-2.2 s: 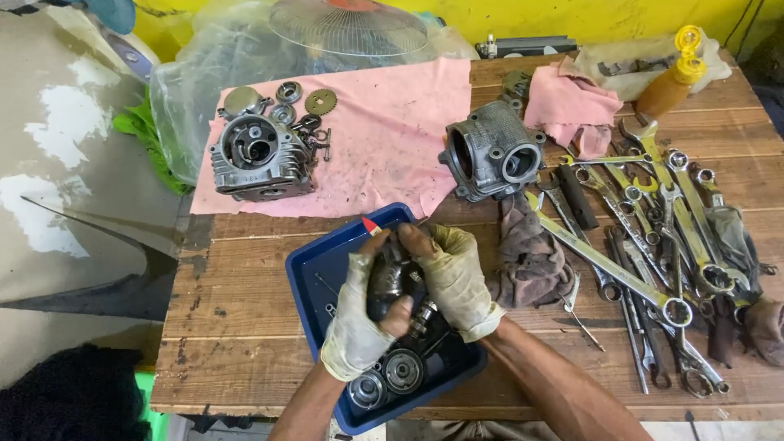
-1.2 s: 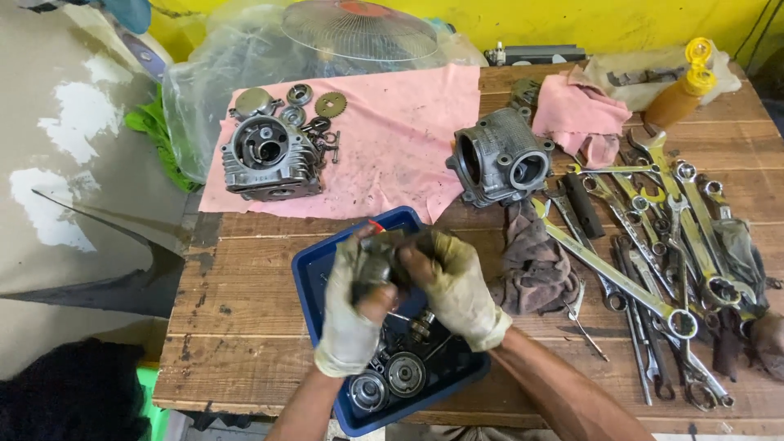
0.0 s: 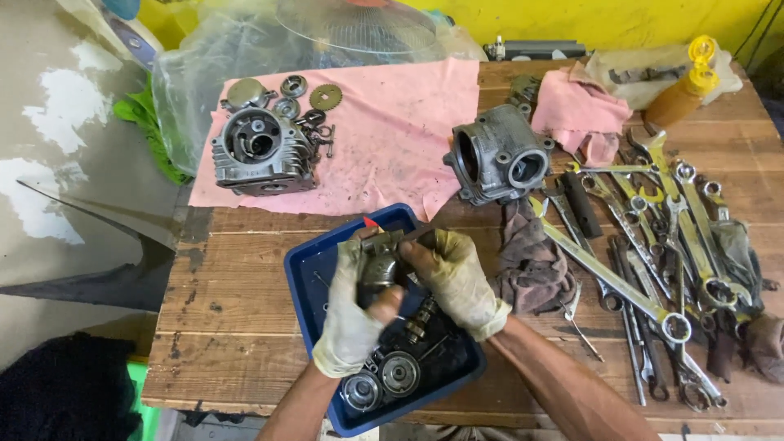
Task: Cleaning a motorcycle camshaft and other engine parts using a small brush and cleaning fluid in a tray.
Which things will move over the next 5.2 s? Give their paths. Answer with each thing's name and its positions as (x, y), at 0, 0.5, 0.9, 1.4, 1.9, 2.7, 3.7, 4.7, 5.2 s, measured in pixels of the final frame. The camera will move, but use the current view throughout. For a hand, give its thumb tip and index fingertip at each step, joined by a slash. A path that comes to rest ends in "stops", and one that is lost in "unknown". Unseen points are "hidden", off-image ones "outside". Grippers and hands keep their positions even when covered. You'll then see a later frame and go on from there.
grey metal intake elbow pipe: (379, 266) (388, 275) (379, 285) (366, 274) (355, 268) (368, 282) (363, 281) (360, 270) (347, 270)
small folded piece of dark sandpaper: (418, 236) (420, 222) (414, 231) (394, 220) (392, 235) (400, 232) (399, 232) (394, 223) (381, 289)
left hand: (398, 278)/(379, 232) (413, 298)/(387, 230) (402, 305)/(375, 245) (391, 291)/(363, 237) (372, 277)/(355, 238) (392, 301)/(360, 243) (388, 296)/(358, 229) (385, 292)/(361, 235) (363, 296)/(357, 239)
right hand: (403, 246)/(409, 263) (405, 220)/(412, 251) (398, 228)/(398, 243) (379, 226)/(397, 251) (374, 246)/(370, 243) (381, 237)/(372, 234) (378, 236)/(373, 240) (377, 234)/(376, 221) (381, 251)/(379, 241)

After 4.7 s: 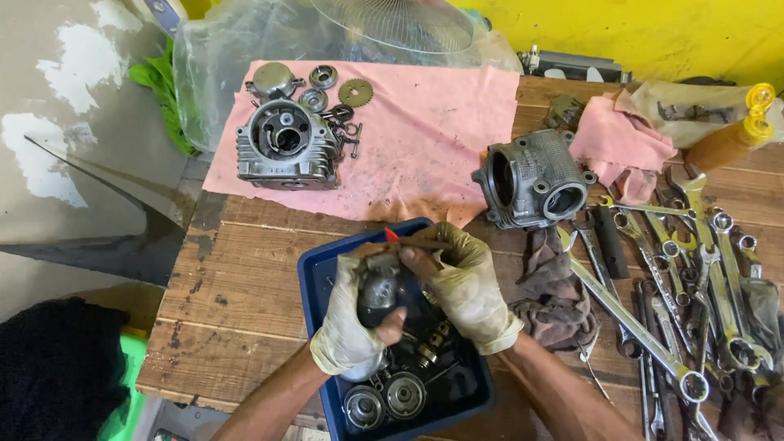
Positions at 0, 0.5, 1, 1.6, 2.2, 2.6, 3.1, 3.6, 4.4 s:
grey metal intake elbow pipe: (380, 287) (363, 282) (367, 275) (374, 259) (375, 273) (386, 291) (391, 298) (393, 297) (394, 306)
small folded piece of dark sandpaper: (423, 244) (396, 306) (396, 278) (412, 244) (412, 244) (405, 255) (408, 258) (414, 259) (416, 263)
left hand: (403, 312)/(385, 251) (376, 311)/(375, 249) (375, 286)/(379, 253) (387, 274)/(379, 227) (400, 293)/(391, 232) (404, 307)/(404, 258) (403, 308)/(406, 238) (396, 299)/(395, 234) (398, 332)/(409, 238)
right hand: (403, 253)/(403, 238) (401, 266)/(399, 255) (387, 280)/(384, 262) (391, 239)/(390, 219) (390, 243)/(388, 239) (394, 267)/(400, 261) (368, 260)/(384, 265) (404, 270)/(391, 260) (390, 276)/(391, 301)

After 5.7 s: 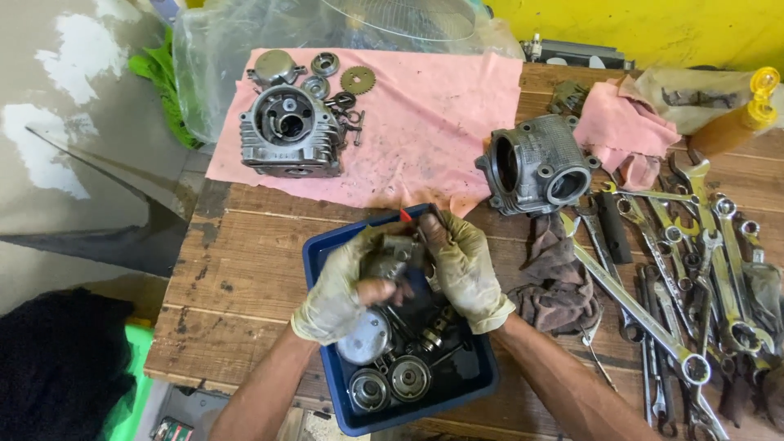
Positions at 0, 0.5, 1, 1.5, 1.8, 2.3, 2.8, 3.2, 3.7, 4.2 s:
grey metal intake elbow pipe: (392, 261) (368, 245) (393, 263) (393, 269) (391, 267) (393, 271) (388, 279) (393, 295) (384, 283) (382, 284)
small folded piece of dark sandpaper: (428, 218) (399, 304) hidden hidden hidden hidden hidden hidden (413, 273) (400, 283)
left hand: (393, 292)/(399, 225) (351, 231)/(357, 220) (374, 235)/(377, 236) (367, 235)/(382, 249) (364, 230)/(383, 248) (363, 226)/(394, 252) (361, 234)/(381, 253) (378, 233)/(394, 259) (371, 231)/(384, 259) (370, 228)/(390, 261)
right hand: (421, 220)/(411, 235) (392, 310)/(391, 302) (372, 271)/(392, 229) (371, 267)/(382, 236) (361, 285)/(374, 239) (363, 278)/(378, 242) (374, 266)/(376, 248) (395, 276)/(386, 247) (384, 281)/(378, 250) (363, 299)/(368, 258)

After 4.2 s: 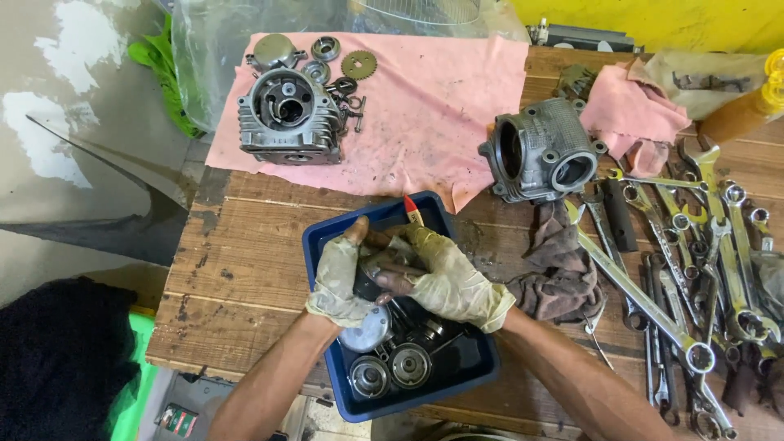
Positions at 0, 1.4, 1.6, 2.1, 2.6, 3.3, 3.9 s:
small folded piece of dark sandpaper: (399, 268) (411, 252) (409, 252) (409, 233) (405, 235) (408, 248) (408, 239)
left hand: (369, 213)/(390, 246) (387, 228)/(395, 244) (381, 232)/(400, 248) (374, 221)/(397, 233) (379, 235)/(392, 241) (373, 236)/(381, 242) (387, 237)/(398, 243)
right hand: (362, 284)/(367, 243) (381, 262)/(385, 245) (388, 261)/(389, 244) (387, 237)/(382, 228) (388, 247)/(387, 221) (393, 256)/(387, 221) (387, 243)/(384, 223)

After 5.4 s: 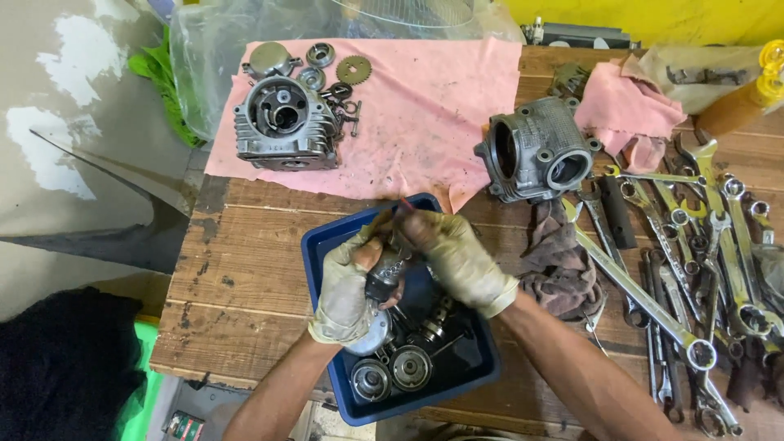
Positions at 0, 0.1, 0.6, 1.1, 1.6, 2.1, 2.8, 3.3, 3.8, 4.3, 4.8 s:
grey metal intake elbow pipe: (387, 267) (387, 260) (374, 262) (386, 259) (384, 258) (398, 258) (356, 240) (367, 245) (375, 248) (381, 254) (380, 232)
small folded piece of dark sandpaper: (405, 218) (417, 210) (398, 236) (415, 240) (409, 240) (424, 237) (402, 245) (397, 252) (394, 243) (401, 240) (411, 210)
left hand: (380, 239)/(394, 254) (382, 240)/(393, 232) (358, 238)/(368, 213) (362, 257)/(379, 232) (366, 252)/(375, 226) (375, 260)/(389, 244) (331, 231)/(349, 236) (361, 227)/(367, 225) (368, 247)/(379, 217) (364, 210)/(387, 222) (370, 185)/(390, 158)
right hand: (399, 224)/(392, 225) (392, 215)/(380, 229) (373, 244)/(373, 218) (409, 242)/(391, 214) (401, 245)/(396, 200) (420, 237)/(397, 223) (389, 245)/(385, 230) (377, 255)/(378, 239) (374, 245)/(372, 228) (381, 233)/(388, 208) (388, 199)/(404, 183)

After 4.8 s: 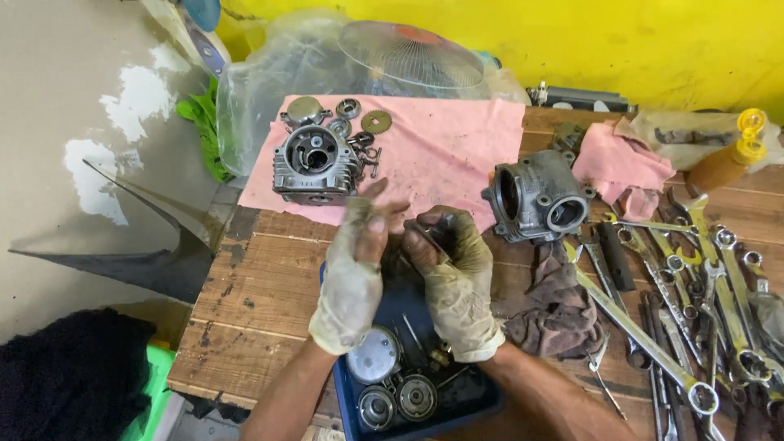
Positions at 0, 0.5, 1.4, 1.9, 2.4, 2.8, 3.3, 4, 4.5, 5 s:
grey metal intake elbow pipe: (397, 255) (397, 238) (388, 236) (400, 238) (411, 239) (412, 239) (408, 235) (419, 244) (423, 239) (425, 232)
small folded piece of dark sandpaper: (424, 238) (422, 230) (424, 240) (428, 241) (435, 239) (437, 239) (435, 235) (435, 243) (442, 223) (436, 239)
left hand: (390, 214)/(408, 192) (367, 188)/(371, 218) (375, 170)/(400, 208) (383, 180)/(411, 213) (394, 185)/(417, 213) (417, 194)/(433, 216) (419, 176)/(423, 201) (388, 188)/(425, 216) (391, 190)/(411, 220) (403, 176)/(425, 208)
right hand: (405, 227)/(419, 215) (405, 225)/(410, 229) (399, 254)/(424, 195) (399, 251)/(411, 222) (407, 247)/(419, 219) (399, 241)/(410, 215) (403, 240)/(412, 211) (405, 245)/(416, 220) (423, 232)/(424, 214) (400, 247)/(405, 210)

